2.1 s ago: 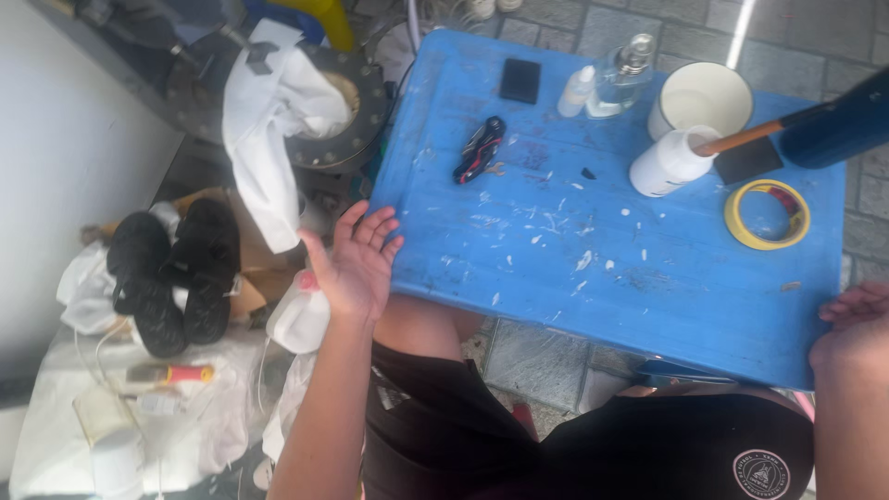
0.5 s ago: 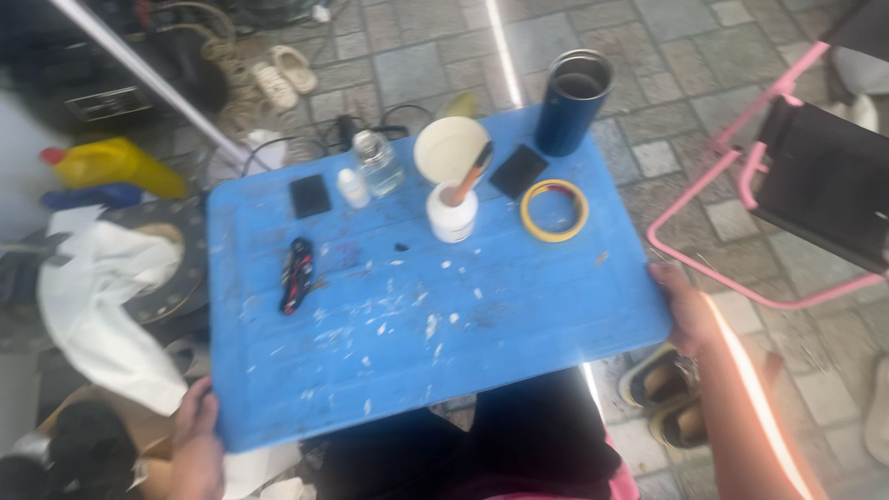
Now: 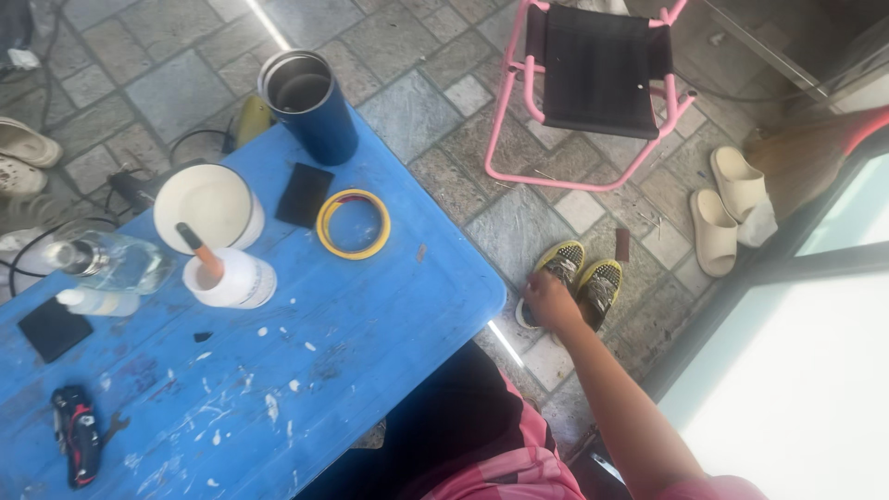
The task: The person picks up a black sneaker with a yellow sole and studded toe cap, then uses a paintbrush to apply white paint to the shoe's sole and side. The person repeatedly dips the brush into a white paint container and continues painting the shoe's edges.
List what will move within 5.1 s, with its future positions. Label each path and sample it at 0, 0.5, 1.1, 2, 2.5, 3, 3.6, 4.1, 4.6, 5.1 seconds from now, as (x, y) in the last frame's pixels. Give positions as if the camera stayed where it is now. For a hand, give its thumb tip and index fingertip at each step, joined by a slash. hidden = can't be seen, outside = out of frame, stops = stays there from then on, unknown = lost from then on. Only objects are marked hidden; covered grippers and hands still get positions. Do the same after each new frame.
black studded sneaker with yellow trim: (553, 278) (566, 276) (633, 247) outside outside outside outside outside outside outside
black and red multi-tool: (78, 433) (78, 433) (93, 402) (38, 389) stops
right hand: (515, 278)/(526, 269) (529, 310)/(555, 298) (634, 214)/(640, 239) outside outside outside (296, 369)/(285, 355) (253, 349)/(228, 342) (235, 416)/(177, 395) (234, 278)/(235, 227)

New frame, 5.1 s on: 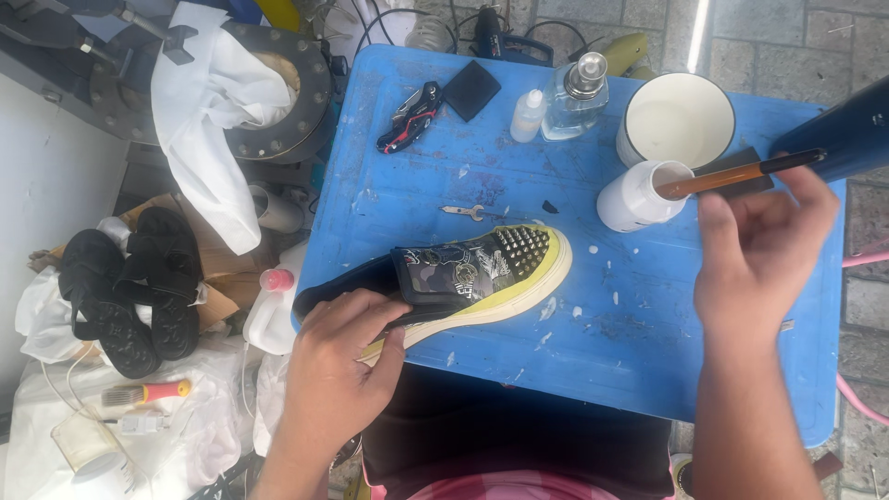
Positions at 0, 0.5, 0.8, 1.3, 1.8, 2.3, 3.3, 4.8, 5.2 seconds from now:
black studded sneaker with yellow trim: (438, 287) (441, 292) (445, 298) (468, 282) (483, 274) (484, 269) stops
orange-handled paintbrush: (729, 175) (777, 174) (809, 177) (832, 189) (807, 215) (771, 251) (722, 338) (623, 382) (824, 276)
left hand: (397, 332)/(402, 311) (408, 344)/(408, 326) (410, 352)/(412, 341) (429, 328)/(428, 304) (439, 311)/(439, 287) (442, 304)/(441, 280) (448, 304)/(442, 287) (449, 300)/(445, 279) (449, 302)/(440, 280)
right hand: (710, 202)/(779, 170) (777, 159)/(779, 162) (869, 162)/(855, 169) outside/(880, 210) (886, 227)/(844, 231) (854, 272)/(801, 272) (726, 356)/(756, 331) (633, 420)/(647, 386) outside/(880, 289)

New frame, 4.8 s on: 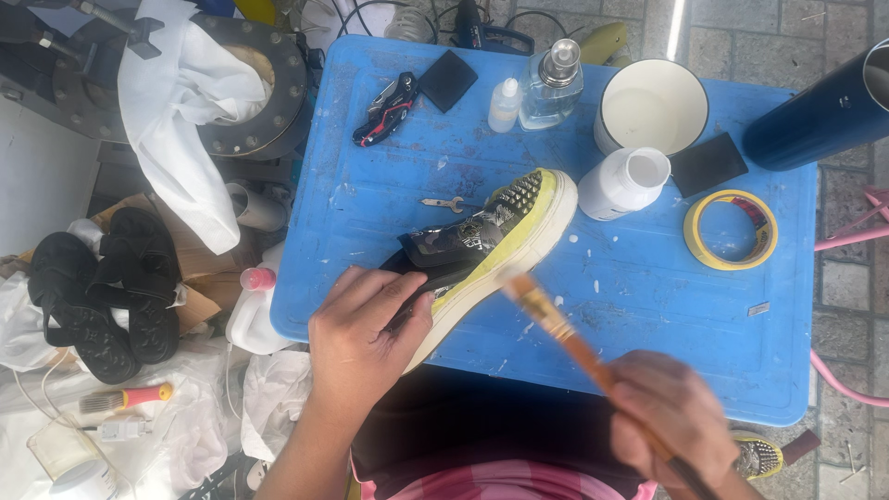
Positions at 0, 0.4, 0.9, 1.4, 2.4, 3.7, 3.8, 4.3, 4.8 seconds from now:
black studded sneaker with yellow trim: (461, 260) (467, 262) (472, 260) (473, 258) (476, 256) (488, 254) stops
orange-handled paintbrush: (600, 372) (793, 263) (792, 170) (756, 125) hidden (828, 240) (828, 247) (814, 290) (725, 341)
white paint bottle: (621, 185) (621, 185) (621, 185) (621, 185) (673, 241) (661, 248) stops
left hand: (425, 296)/(421, 274) (425, 297)/(416, 275) (427, 297)/(418, 275) (424, 294)/(415, 273) (427, 295)/(416, 271) (444, 293)/(437, 271) stops
right hand: (609, 411)/(623, 376) (865, 305)/(846, 274) (796, 155)/(807, 163) (743, 116)/(751, 124) (639, 267)/(774, 222) outside outside/(886, 261) (878, 336)/(865, 313) (767, 373)/(752, 352)

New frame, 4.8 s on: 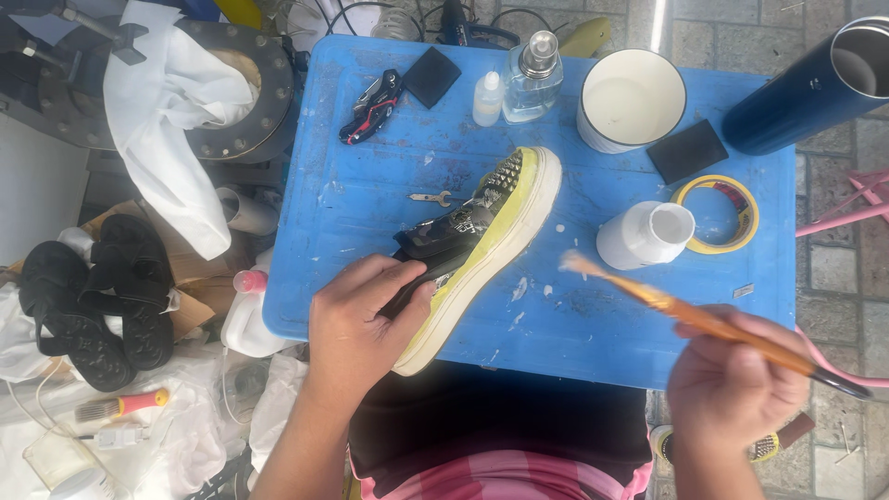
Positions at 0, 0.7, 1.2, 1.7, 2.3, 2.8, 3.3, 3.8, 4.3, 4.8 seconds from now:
black studded sneaker with yellow trim: (469, 247) (467, 237) (470, 236) (474, 236) (473, 229) (468, 232) (469, 235) (464, 232) (459, 235) (469, 237)
orange-handled paintbrush: (708, 322) (570, 351) (587, 312) (634, 298) (573, 368) (602, 337) (564, 373) (592, 355) (604, 321) (783, 263)
left hand: (428, 286)/(419, 264) (432, 277)/(422, 258) (437, 280)/(427, 261) (437, 278)/(425, 258) (438, 268)/(426, 250) (435, 269)/(421, 248) (441, 273)/(425, 247) (431, 271)/(415, 246) (423, 275)/(409, 245) (415, 286)/(405, 294)
right hand: (750, 351)/(736, 331) (566, 372)/(586, 357) (576, 333)/(593, 307) (626, 312)/(645, 293) (570, 379)/(575, 353) (593, 342)/(605, 321) (563, 381)/(564, 355) (594, 369)/(606, 345) (607, 332)/(626, 312) (846, 352)/(828, 307)

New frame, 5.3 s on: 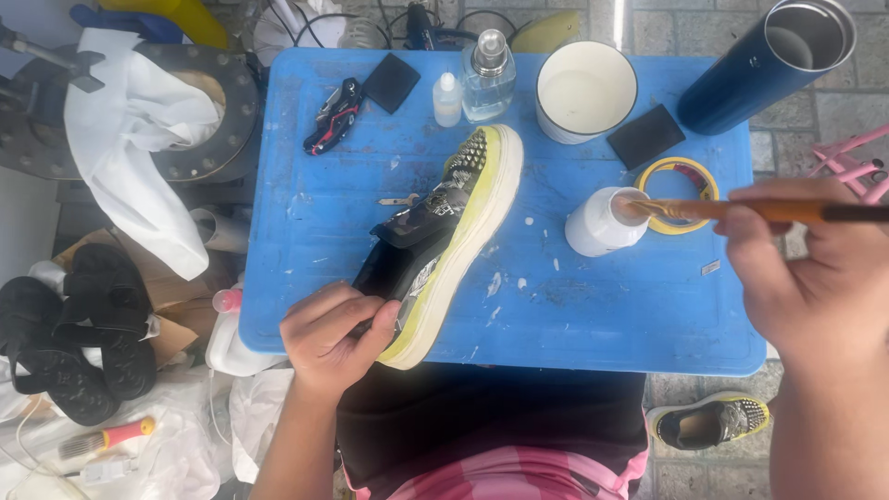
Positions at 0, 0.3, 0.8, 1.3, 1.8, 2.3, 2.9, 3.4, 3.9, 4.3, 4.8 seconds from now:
black studded sneaker with yellow trim: (438, 247) (440, 247) (424, 239) (419, 236) (420, 233) (419, 234) (425, 236) (421, 231) (430, 233) (436, 230) (440, 229)
orange-handled paintbrush: (750, 211) (672, 189) (755, 205) (714, 245) (571, 335) (559, 393) (581, 384) (572, 401) (770, 288) (762, 244) (676, 181)
left hand: (394, 298)/(383, 308) (389, 292)/(381, 300) (396, 288)/(385, 296) (397, 291)/(392, 294) (399, 295)/(397, 302) (399, 294)/(397, 299) (410, 294)/(406, 302) (428, 315)/(419, 310) (434, 328)/(423, 302) (437, 334)/(424, 310) (443, 339)/(431, 303)
right hand: (736, 206)/(738, 199) (638, 206)/(639, 190) (840, 211)/(809, 222) (775, 260)/(743, 271) (586, 343)/(582, 319) (559, 402)/(561, 375) (590, 400)/(598, 379) (573, 409)/(580, 385) (822, 330)/(820, 307) (757, 244)/(770, 231) (639, 199)/(650, 187)

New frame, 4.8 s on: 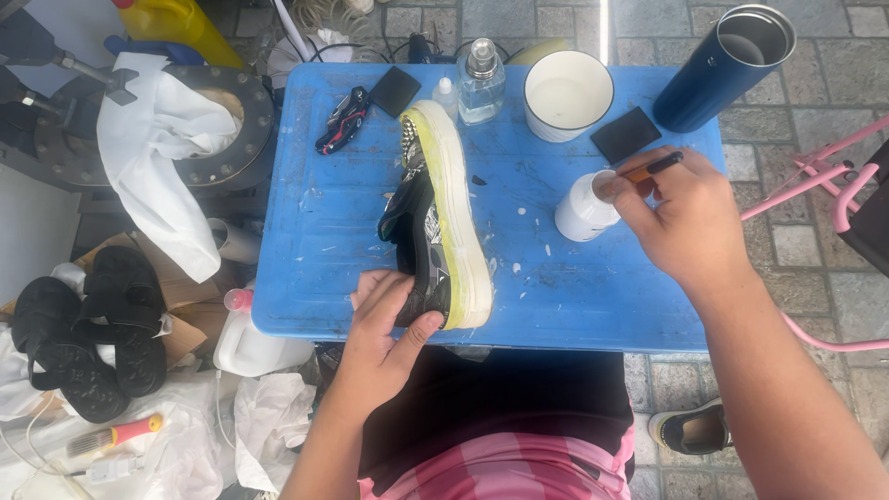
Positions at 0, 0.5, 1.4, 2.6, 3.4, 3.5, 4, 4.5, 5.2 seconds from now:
black studded sneaker with yellow trim: (436, 219) (435, 221) (452, 208) (466, 194) (463, 191) (461, 194) (367, 260) (325, 253) (337, 251)
orange-handled paintbrush: (642, 172) (722, 184) (666, 259) (637, 361) (618, 380) (636, 362) (742, 218) (717, 171) (658, 158)
left hand: (440, 319)/(429, 286) (442, 319)/(430, 279) (478, 292)/(462, 251) (510, 257)/(482, 226) (511, 249)/(487, 225) (510, 251)/(485, 226) (439, 292)/(420, 283) (424, 272)/(396, 269) (403, 322)/(394, 291)
right hand: (611, 190)/(620, 179) (735, 181)/(727, 176) (724, 264)/(694, 268) (649, 384)/(659, 357) (624, 406)/(643, 382) (647, 381)/(664, 366) (770, 231)/(779, 215) (706, 172)/(708, 167) (641, 169)/(637, 168)

